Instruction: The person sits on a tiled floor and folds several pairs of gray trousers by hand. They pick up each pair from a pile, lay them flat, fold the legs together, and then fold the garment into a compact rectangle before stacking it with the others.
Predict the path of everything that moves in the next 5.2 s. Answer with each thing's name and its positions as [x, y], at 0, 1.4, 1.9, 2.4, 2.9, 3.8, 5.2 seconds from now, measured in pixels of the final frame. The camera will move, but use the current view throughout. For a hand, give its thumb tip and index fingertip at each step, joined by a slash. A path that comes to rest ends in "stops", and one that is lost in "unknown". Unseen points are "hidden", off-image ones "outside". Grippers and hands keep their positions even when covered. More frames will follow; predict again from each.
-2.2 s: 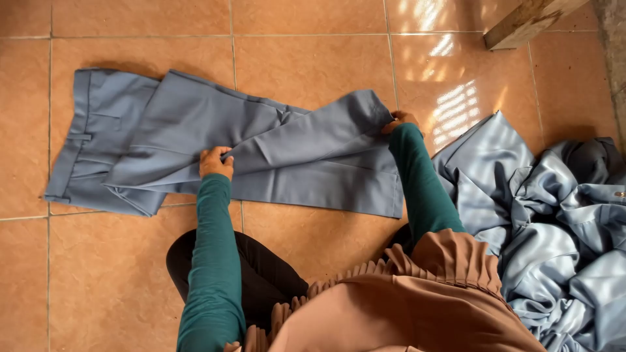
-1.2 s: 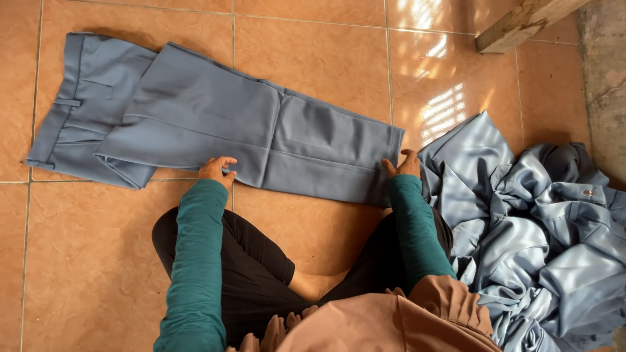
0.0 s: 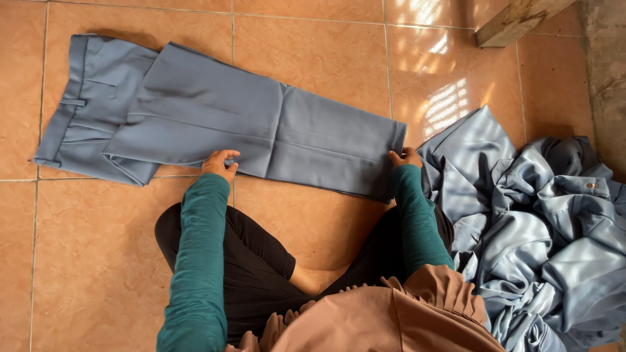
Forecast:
gray-blue trousers: [227, 122] [272, 145] [263, 141] [318, 143] [306, 149] [329, 162] [320, 156]
left hand: [236, 165]/[237, 155] [311, 149]/[326, 149] [288, 184]/[284, 162] [340, 197]/[342, 171] [329, 265]/[316, 247] [288, 188]/[266, 180] [321, 198]/[309, 201]
right hand: [389, 152]/[400, 151] [360, 143]/[397, 103] [398, 168]/[416, 156] [448, 139]/[465, 122] [300, 170]/[312, 137] [326, 233]/[333, 188] [345, 189]/[348, 192]

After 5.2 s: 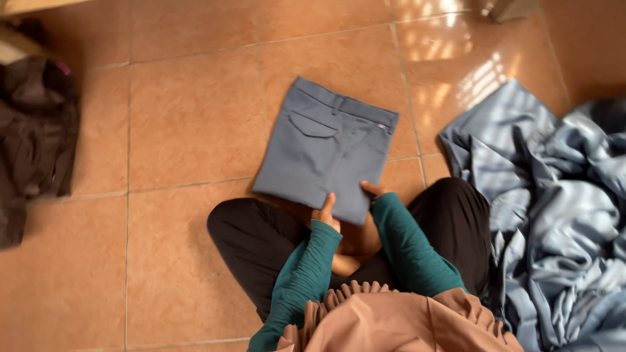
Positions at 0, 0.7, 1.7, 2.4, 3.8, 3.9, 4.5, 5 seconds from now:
gray-blue trousers: [327, 150] [124, 208] [121, 270] [170, 241] stops
left hand: [332, 187]/[325, 193] [122, 236]/[115, 223] [200, 243]/[178, 242] [201, 205]/[180, 202] outside outside [509, 132]/[490, 130] [490, 210]/[488, 191]
right hand: [359, 179]/[366, 185] [235, 103]/[256, 70] [198, 226]/[196, 210] [213, 194]/[209, 175] outside outside [565, 251]/[576, 239] [542, 289]/[557, 255]

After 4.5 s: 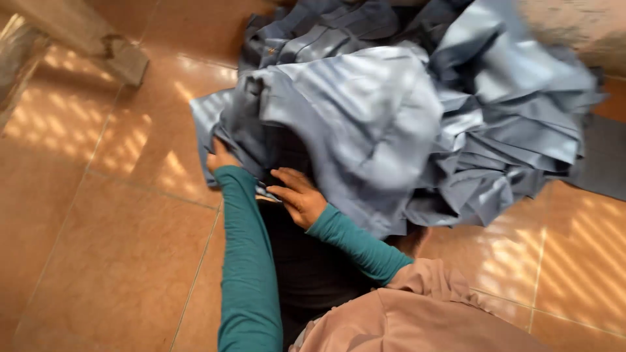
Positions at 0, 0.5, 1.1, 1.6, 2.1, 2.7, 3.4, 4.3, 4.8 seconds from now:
gray-blue trousers: [342, 127] [337, 122] [288, 135] [277, 160] [225, 189] [240, 175] [222, 209] [232, 194] [212, 201]
left hand: [215, 137]/[214, 143] [265, 193]/[255, 180] [181, 199]/[177, 193] [231, 279]/[225, 270] [206, 299]/[186, 281] [170, 283]/[180, 270] [139, 318]/[132, 338] [175, 312]/[165, 329] [91, 327]/[90, 345]
right hand: [280, 195]/[268, 188] [323, 206]/[291, 192] [249, 181]/[258, 169] [231, 268]/[197, 261] [149, 211]/[146, 215] [146, 290]/[133, 281] [233, 229]/[220, 230] [264, 198]/[251, 196] [241, 203]/[230, 195]

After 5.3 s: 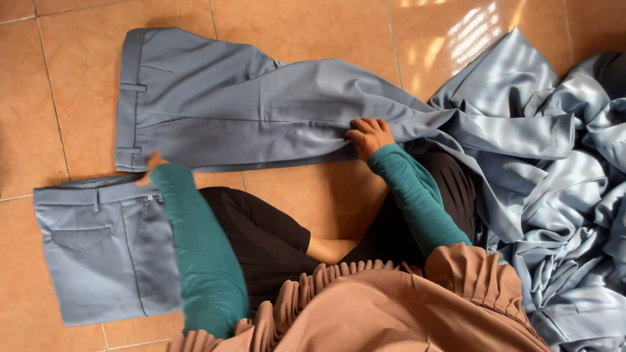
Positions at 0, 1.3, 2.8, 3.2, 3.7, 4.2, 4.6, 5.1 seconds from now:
gray-blue trousers: [308, 112] [290, 115] [235, 110] [234, 112] [277, 115] [278, 114] [252, 111] [256, 110]
left hand: [140, 185]/[164, 166] [178, 126]/[185, 133] [209, 135]/[197, 121] [277, 146]/[274, 130] [321, 143]/[318, 128] [355, 125]/[360, 118] [264, 135]/[259, 132] [266, 140]/[255, 129]
right hand: [352, 141]/[349, 134] [361, 168]/[347, 165] [404, 122]/[420, 105] [391, 137]/[406, 126] [446, 112]/[450, 88] [414, 91]/[429, 52] [365, 115]/[372, 96] [383, 139]/[403, 117]

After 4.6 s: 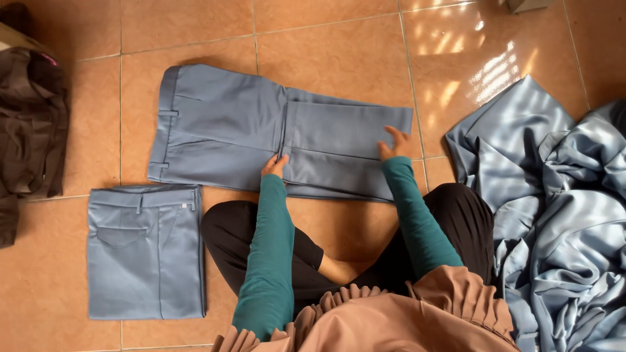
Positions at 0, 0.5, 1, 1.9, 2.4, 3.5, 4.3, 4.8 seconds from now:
gray-blue trousers: [279, 135] [283, 135] [283, 143] [280, 142] [305, 156] [330, 161] [342, 155] [345, 169]
left hand: [288, 157]/[283, 155] [289, 162]/[280, 152] [335, 157]/[335, 139] [303, 161]/[290, 145] [335, 172]/[328, 155] [331, 194]/[337, 205] [306, 186]/[280, 172] [318, 196]/[305, 196]
right hand: [380, 144]/[387, 127] [398, 169]/[418, 150] [365, 151]/[373, 134] [407, 157]/[427, 142] [430, 179]/[446, 160] [356, 174]/[355, 158] [393, 149]/[399, 134] [366, 237]/[367, 190]

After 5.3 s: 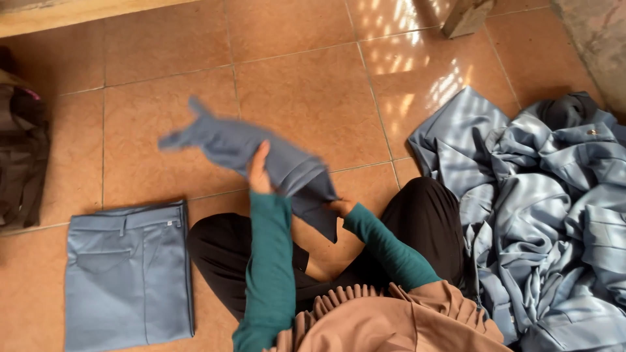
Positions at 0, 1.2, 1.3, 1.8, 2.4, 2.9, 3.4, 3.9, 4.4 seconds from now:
gray-blue trousers: [264, 161] [302, 193] [291, 200] [58, 273] [113, 281] [120, 278] stops
left hand: [271, 143]/[266, 139] [309, 204]/[298, 196] [285, 208]/[277, 195] [65, 337]/[63, 328] [165, 322]/[166, 329] [168, 317]/[129, 337] [191, 212]/[167, 209] [224, 193]/[204, 188] [343, 170]/[329, 154]
right hand: [331, 201]/[326, 193] [355, 166]/[354, 167] [355, 151]/[356, 153] [120, 166]/[135, 141] [173, 227]/[179, 192] [208, 205]/[206, 186] [209, 202]/[214, 181] [235, 188]/[240, 169] [349, 165]/[357, 150]

